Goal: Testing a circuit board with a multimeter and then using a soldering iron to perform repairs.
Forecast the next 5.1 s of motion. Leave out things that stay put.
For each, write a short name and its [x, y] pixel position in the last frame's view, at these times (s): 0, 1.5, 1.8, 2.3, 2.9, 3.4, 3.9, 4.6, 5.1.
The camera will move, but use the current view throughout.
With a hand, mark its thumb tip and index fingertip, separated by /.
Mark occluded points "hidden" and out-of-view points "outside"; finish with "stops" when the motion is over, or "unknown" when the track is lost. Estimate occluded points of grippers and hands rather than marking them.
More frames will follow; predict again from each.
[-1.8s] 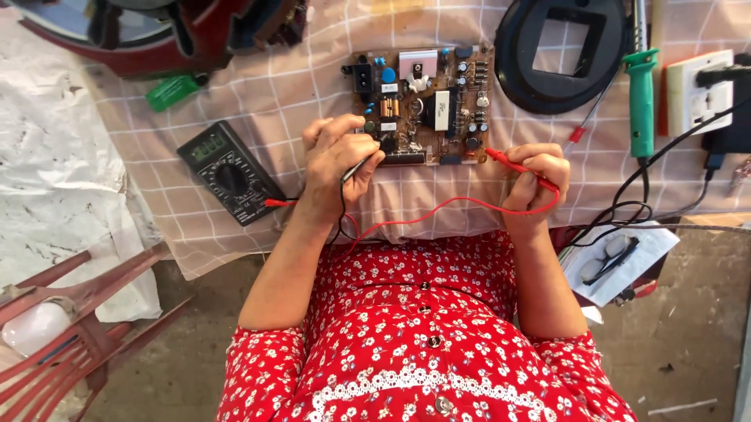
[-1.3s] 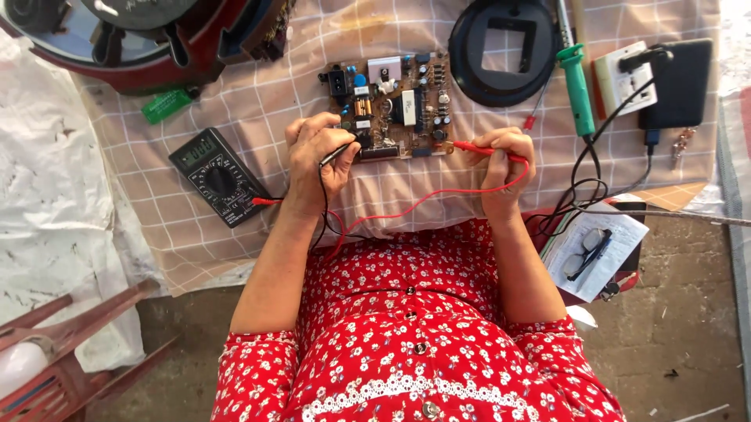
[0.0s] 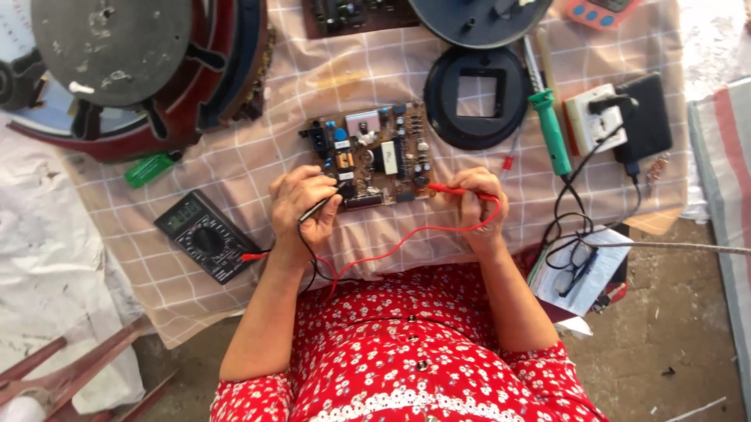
red multimeter probe: [455, 191] [453, 187] [454, 185] [446, 175] [458, 172] [445, 162] [447, 164] stops
black multimeter probe: [317, 207] [323, 211] [318, 209] [303, 203] [294, 184] stops
left hand: [340, 197]/[335, 193] [336, 183]/[331, 182] [334, 182]/[329, 181] [320, 180]/[316, 180] [312, 165]/[309, 166] [310, 161]/[307, 164] [311, 160]/[306, 163] [313, 165]/[309, 172] [315, 164]/[311, 167]
right hand: [471, 190]/[465, 188] [465, 197]/[462, 196] [475, 199]/[468, 199] [458, 180]/[457, 187] [483, 178]/[477, 184] [463, 178]/[459, 177] [462, 179]/[459, 180] [473, 182]/[468, 186] [469, 182]/[466, 182]

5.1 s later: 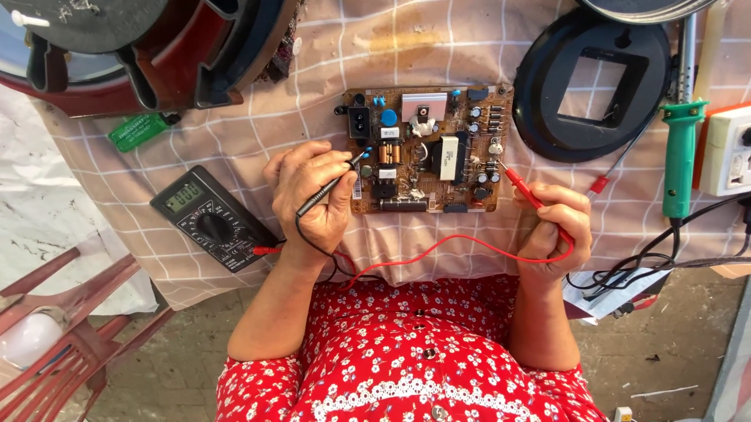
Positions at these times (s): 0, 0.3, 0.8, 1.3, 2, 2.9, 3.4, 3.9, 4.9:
red multimeter probe: [528, 195] [524, 195] [525, 195] [529, 198] [521, 200] [521, 215] [518, 215] [515, 208] [522, 215]
black multimeter probe: [323, 191] [330, 198] [324, 192] [322, 197] [337, 199] [333, 205] [343, 201] [338, 195] [344, 213]
left hand: [356, 172]/[348, 170] [360, 178]/[352, 174] [356, 172]/[349, 167] [358, 178]/[349, 178] [371, 181]/[362, 177] [367, 186]/[358, 189] [374, 191]/[370, 183] [365, 188]/[356, 173] [371, 196]/[359, 198]
right hand: [553, 225]/[543, 213] [543, 229]/[538, 217] [547, 229]/[538, 215] [555, 232]/[541, 223] [541, 234]/[532, 224] [548, 251]/[535, 243] [533, 247]/[535, 232] [543, 249]/[527, 231] [549, 255]/[535, 241]

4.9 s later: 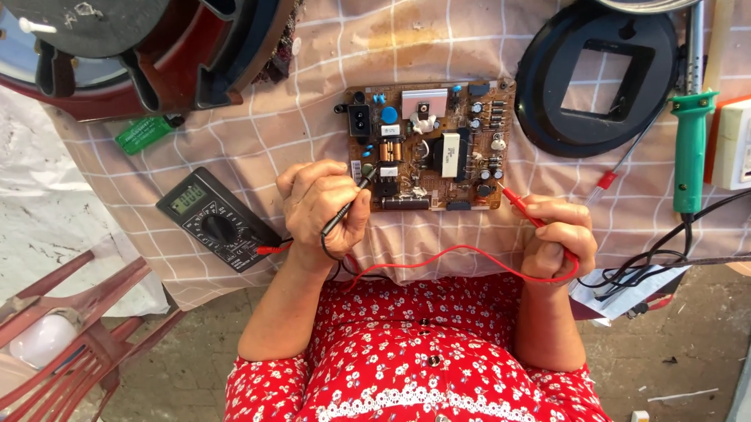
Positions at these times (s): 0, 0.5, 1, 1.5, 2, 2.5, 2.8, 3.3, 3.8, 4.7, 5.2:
red multimeter probe: [526, 211] [527, 213] [513, 207] [513, 206] [520, 213] [516, 213] [515, 215] [516, 216] [504, 211] [483, 203] [483, 201]
black multimeter probe: [344, 211] [338, 229] [347, 214] [337, 212] [338, 217] [345, 211] [344, 213] [346, 209] [346, 207] [346, 209] [342, 215]
left hand: [370, 193]/[359, 196] [362, 212]/[352, 215] [373, 198]/[362, 201] [368, 197]/[358, 196] [367, 201]/[355, 207] [372, 198]/[360, 201] [372, 198]/[360, 203] [374, 194]/[363, 196] [377, 198]/[366, 196] [379, 198]/[367, 195] [372, 211]/[361, 203]
right hand: [553, 251]/[540, 237] [556, 257]/[541, 241] [530, 246]/[522, 234] [528, 243]/[521, 234] [543, 251]/[532, 239] [544, 247]/[530, 241] [539, 248]/[527, 241] [538, 245]/[526, 238] [527, 252]/[513, 240] [507, 257]/[486, 221] [502, 244]/[489, 220]

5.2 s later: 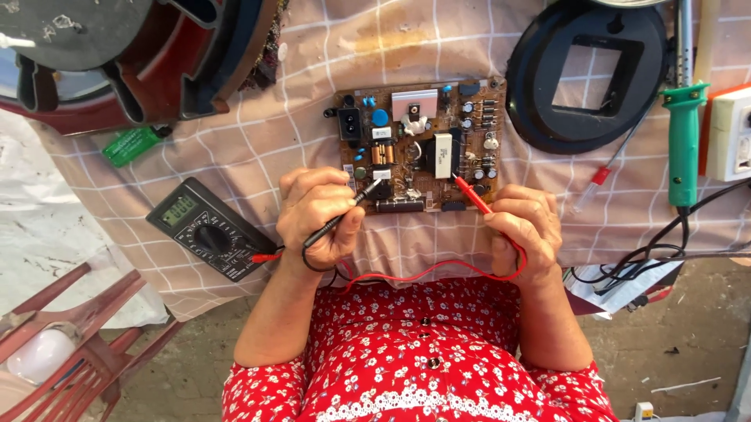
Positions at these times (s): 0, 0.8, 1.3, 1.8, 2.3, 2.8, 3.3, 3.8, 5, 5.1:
red multimeter probe: [476, 200] [482, 200] [509, 210] [524, 218] [512, 218] [513, 217] [509, 215] [516, 219] stops
black multimeter probe: [334, 220] [351, 203] [363, 216] [362, 211] [359, 212] [344, 228] [345, 221] [329, 231] stops
left hand: [364, 215]/[353, 207] [381, 191]/[368, 188] [394, 211]/[382, 205] [390, 206]/[379, 200] [390, 205]/[379, 199] [375, 218]/[366, 216] [374, 211]/[363, 209] [362, 220]/[351, 220] [359, 222]/[344, 223] [357, 221]/[347, 216]
right hand: [497, 244]/[484, 219] [506, 240]/[490, 216] [554, 246]/[532, 227] [575, 249]/[551, 236] [542, 251]/[530, 236] [555, 247]/[538, 234] [549, 241]/[535, 230] [567, 247]/[544, 237] [564, 241]/[544, 233] [565, 243]/[543, 230]

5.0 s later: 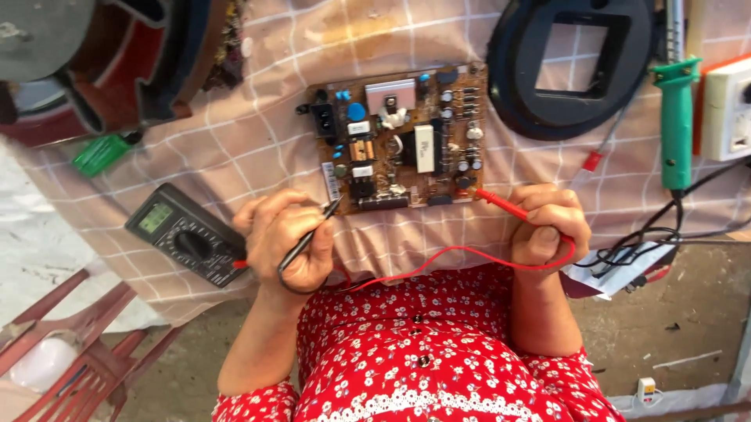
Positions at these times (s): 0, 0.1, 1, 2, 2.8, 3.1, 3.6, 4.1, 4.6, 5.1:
red multimeter probe: [508, 207] [506, 204] [514, 208] [518, 208] [507, 200] [468, 213] [447, 216] [439, 212] [463, 196] [458, 191]
black multimeter probe: [305, 239] [309, 235] [303, 238] [312, 226] [319, 220] [316, 219] [312, 219] stops
left hand: [337, 224]/[324, 224] [336, 223]/[326, 218] [322, 224]/[321, 224] [343, 213]/[333, 213] [346, 213]/[335, 212] [345, 213]/[339, 209] stops
right hand: [554, 233]/[534, 224] [555, 234]/[533, 221] [562, 234]/[546, 222] [576, 240]/[551, 226] [546, 234]/[531, 219] [482, 233]/[485, 236] [466, 241]/[461, 238] [448, 232]/[444, 235] [474, 230]/[465, 220] [465, 230]/[458, 220]

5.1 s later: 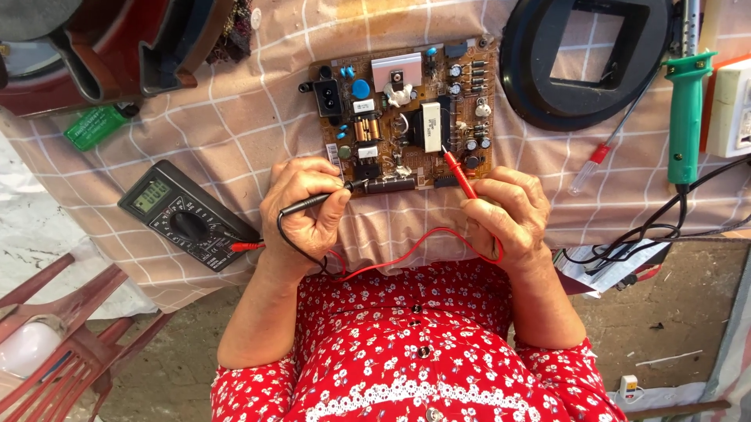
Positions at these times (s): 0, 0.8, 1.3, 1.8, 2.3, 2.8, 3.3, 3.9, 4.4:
red multimeter probe: [462, 179] [461, 178] [464, 180] [509, 215] [281, 340] [47, 309] [101, 213] [84, 237] [84, 237]
black multimeter probe: [311, 202] [298, 207] [314, 196] [280, 212] [241, 272] [150, 262] [209, 152] [202, 163] [202, 163]
black digital multimeter: [188, 217] [188, 217] [188, 217] [188, 217] [188, 217] [188, 217] [188, 217] [188, 220] [171, 227]
left hand: [348, 189]/[339, 190] [327, 191]/[320, 190] [344, 175]/[334, 175] [304, 200]/[308, 189] [249, 275]/[266, 263] [162, 247]/[147, 227] [169, 184]/[70, 125] [187, 219]/[163, 235] [166, 227]/[154, 224]
right hand: [470, 216]/[463, 207] [472, 230]/[459, 207] [475, 234]/[461, 205] [525, 259]/[504, 228] [348, 304]/[319, 302] [336, 268]/[284, 270] [470, 256]/[458, 252] [299, 296]/[282, 301] [211, 219]/[107, 217]

